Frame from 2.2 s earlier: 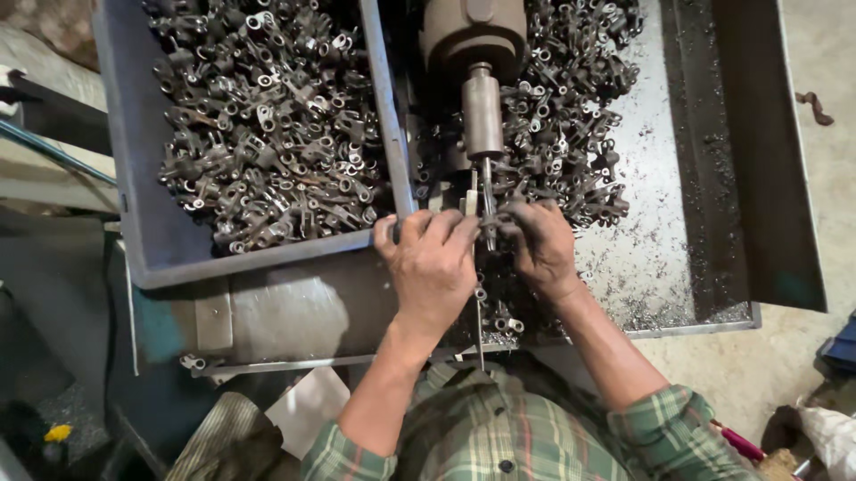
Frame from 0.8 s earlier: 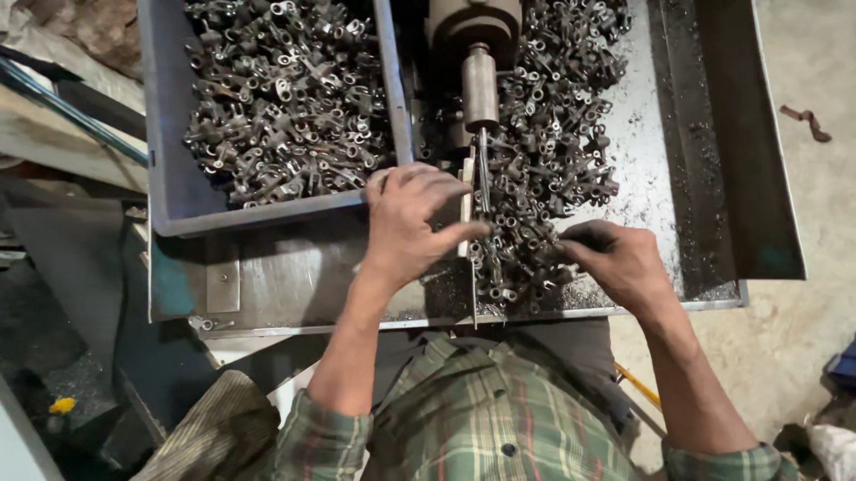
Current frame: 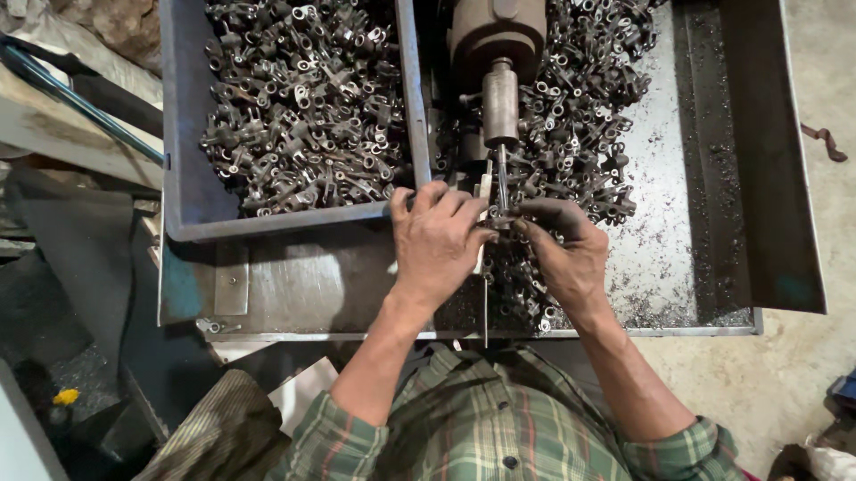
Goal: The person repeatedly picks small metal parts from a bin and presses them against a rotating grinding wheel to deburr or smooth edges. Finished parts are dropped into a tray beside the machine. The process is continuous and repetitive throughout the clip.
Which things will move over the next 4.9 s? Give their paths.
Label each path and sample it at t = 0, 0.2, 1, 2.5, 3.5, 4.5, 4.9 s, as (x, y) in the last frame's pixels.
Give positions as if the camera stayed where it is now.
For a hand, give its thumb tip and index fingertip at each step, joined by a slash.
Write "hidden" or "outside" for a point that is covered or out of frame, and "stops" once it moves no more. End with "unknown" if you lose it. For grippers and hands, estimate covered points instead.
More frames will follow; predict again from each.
small metal rocker arm: (503, 222) (489, 207) (491, 208) hidden hidden hidden hidden
small metal rocker arm: hidden hidden hidden (587, 251) (492, 211) (491, 208) (494, 245)
left hand: (486, 230)/(479, 203) (474, 215)/(468, 185) (472, 218)/(474, 202) (459, 209)/(450, 191) (473, 220)/(474, 215) (476, 212)/(475, 207) (470, 246)/(467, 243)
right hand: (520, 222)/(522, 204) (510, 210)/(511, 191) (509, 205)/(499, 211) (590, 263)/(588, 252) (515, 221)/(517, 190) (515, 208)/(519, 176) (515, 259)/(520, 222)

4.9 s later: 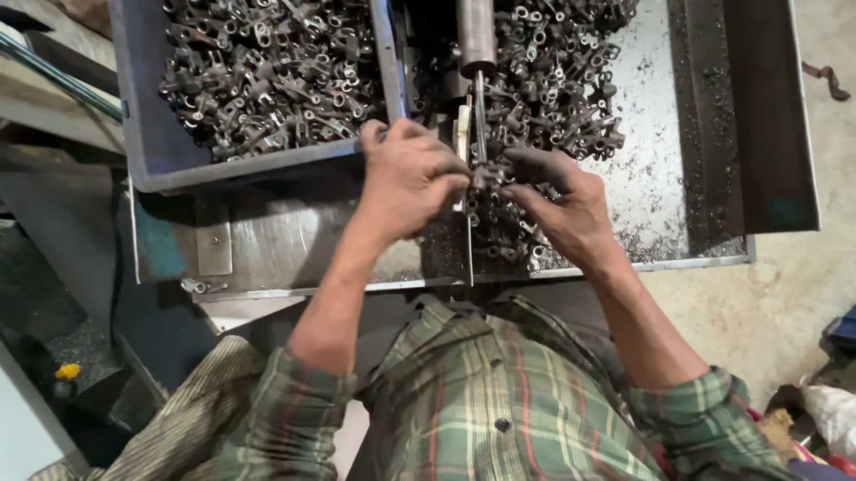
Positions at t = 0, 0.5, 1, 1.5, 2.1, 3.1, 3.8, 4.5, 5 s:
small metal rocker arm: hidden (552, 234) (491, 167) (482, 143) (485, 140) (321, 73) hidden hidden hidden
small metal rocker arm: hidden hidden hidden hidden hidden hidden (490, 159) (484, 141) (485, 137)
left hand: (463, 178)/(460, 176) (466, 152)/(453, 126) (478, 183)/(473, 165) (465, 153)/(466, 146) (463, 145)/(470, 140) (313, 89)/(337, 87) (476, 170)/(474, 157) (465, 151)/(469, 143) (464, 152)/(470, 145)
right hand: (510, 190)/(513, 151) (557, 245)/(559, 228) (518, 149)/(501, 167) (499, 127)/(488, 161) (508, 115)/(485, 151) (512, 265)/(522, 238) (509, 165)/(509, 140) (501, 107)/(489, 155) (497, 101)/(473, 136)

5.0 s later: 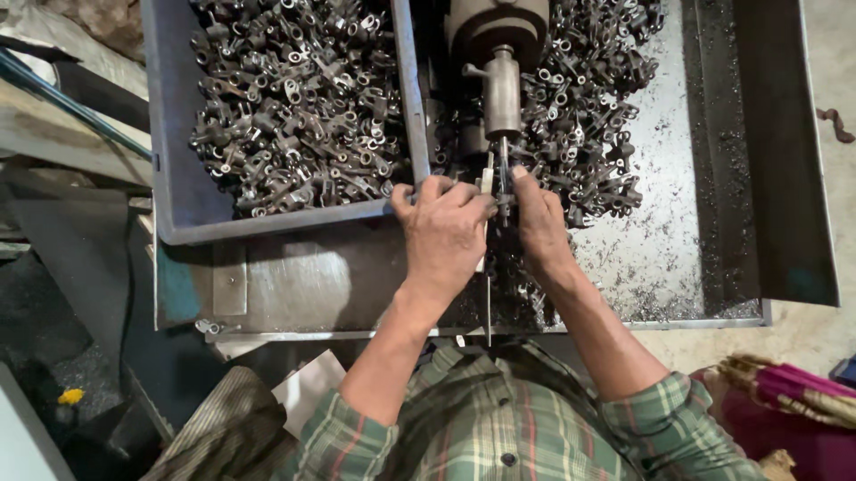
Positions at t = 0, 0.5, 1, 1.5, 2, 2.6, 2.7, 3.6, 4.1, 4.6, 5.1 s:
small metal rocker arm: (504, 200) (496, 228) hidden hidden hidden hidden hidden hidden hidden hidden hidden
small metal rocker arm: hidden hidden hidden hidden (543, 245) (514, 187) (528, 188) (506, 234) (503, 233) (507, 232) (507, 221)
left hand: (484, 214)/(490, 208) (475, 229)/(474, 223) (390, 154)/(394, 139) (473, 201)/(462, 190) (494, 225)/(471, 207) (478, 203)/(473, 199) (484, 209)/(475, 202) (494, 251)/(481, 210) (498, 253)/(487, 216) (486, 233)/(483, 218) (473, 218)/(483, 200)
right hand: (518, 166)/(492, 197) (504, 280)/(519, 245) (528, 272)/(534, 232) (507, 290)/(512, 267) (558, 241)/(539, 237) (530, 206)/(522, 177) (553, 214)/(540, 191) (527, 237)/(522, 213) (519, 239)/(519, 221) (520, 245)/(526, 223) (523, 228)/(524, 208)

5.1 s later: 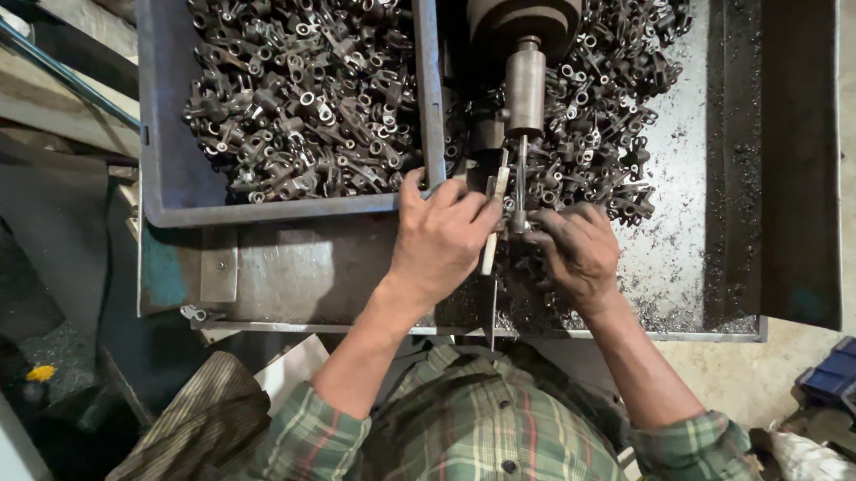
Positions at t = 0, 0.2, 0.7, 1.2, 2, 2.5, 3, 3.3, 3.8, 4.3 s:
small metal rocker arm: (519, 224) (519, 218) (519, 213) (519, 210) (399, 145) hidden hidden hidden hidden hidden
small metal rocker arm: hidden hidden hidden hidden hidden (562, 198) (520, 241) stops
left hand: (485, 219)/(497, 202) (487, 218)/(496, 201) (488, 220)/(501, 207) (501, 226)/(505, 206) (397, 173)/(418, 164) (509, 239)/(496, 204) (508, 265)/(499, 208) (502, 257)/(499, 214) (499, 249)/(502, 208) (502, 245)/(502, 229)
right hand: (533, 232)/(536, 212) (534, 227)/(535, 210) (531, 221)/(533, 207) (536, 218)/(537, 199) (558, 189)/(555, 152) (581, 198)/(583, 187) (544, 241)/(548, 228) (548, 241)/(552, 234) (532, 240)/(536, 232) (543, 250)/(542, 229)

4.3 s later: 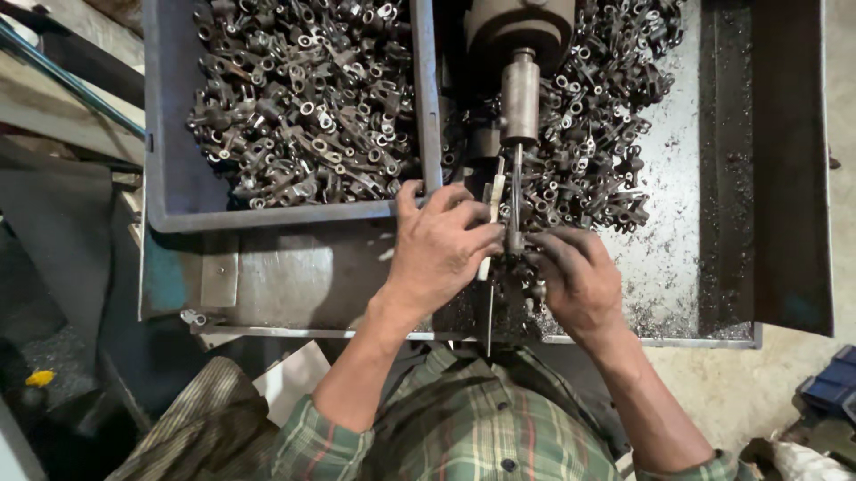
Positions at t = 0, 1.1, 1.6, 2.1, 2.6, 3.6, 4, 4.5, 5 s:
small metal rocker arm: (515, 243) (518, 228) (514, 221) (515, 217) (508, 269) hidden hidden hidden hidden
small metal rocker arm: hidden hidden hidden hidden hidden (518, 237) (517, 227) (514, 220) (514, 214)
left hand: (497, 250)/(497, 233) (498, 228)/(498, 189) (494, 224)/(499, 214) (501, 234)/(501, 214) (486, 269)/(485, 260) (498, 248)/(499, 233) (500, 235)/(500, 224) (491, 227)/(497, 214) (494, 223)/(500, 214)
right hand: (537, 254)/(537, 234) (550, 236)/(539, 218) (537, 226)/(535, 209) (543, 223)/(540, 203) (527, 283)/(528, 266) (532, 242)/(535, 219) (533, 233)/(539, 208) (531, 227)/(536, 203) (531, 223)/(533, 199)

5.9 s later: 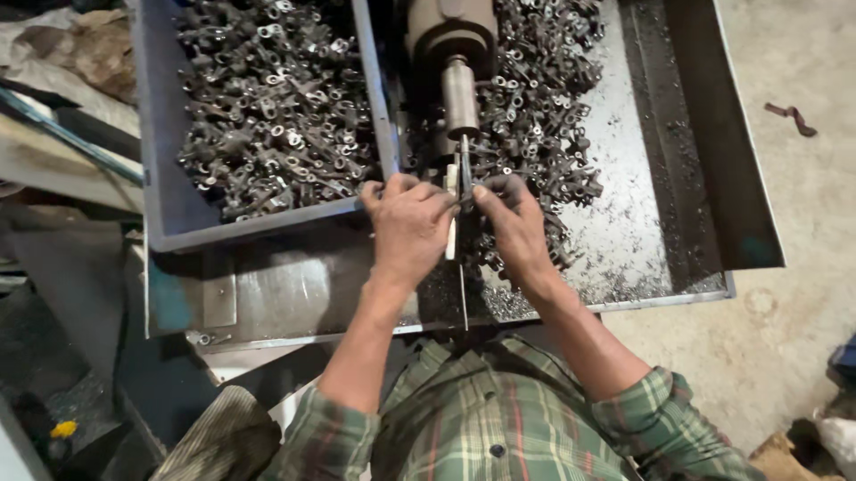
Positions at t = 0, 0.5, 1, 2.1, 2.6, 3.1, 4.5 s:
small metal rocker arm: (467, 199) (313, 145) hidden hidden hidden hidden hidden
small metal rocker arm: hidden hidden (531, 222) (475, 219) (474, 213) (472, 201) hidden
left hand: (455, 210)/(456, 207) (328, 166)/(333, 155) (476, 251)/(448, 187) (459, 233)/(454, 217) (455, 221)/(451, 190) (453, 210)/(456, 195) (473, 234)/(450, 203)
right hand: (481, 194)/(480, 197) (549, 222)/(542, 197) (546, 215)/(548, 210) (495, 214)/(497, 204) (488, 191)/(474, 220) (491, 180)/(469, 199) (532, 232)/(529, 216)

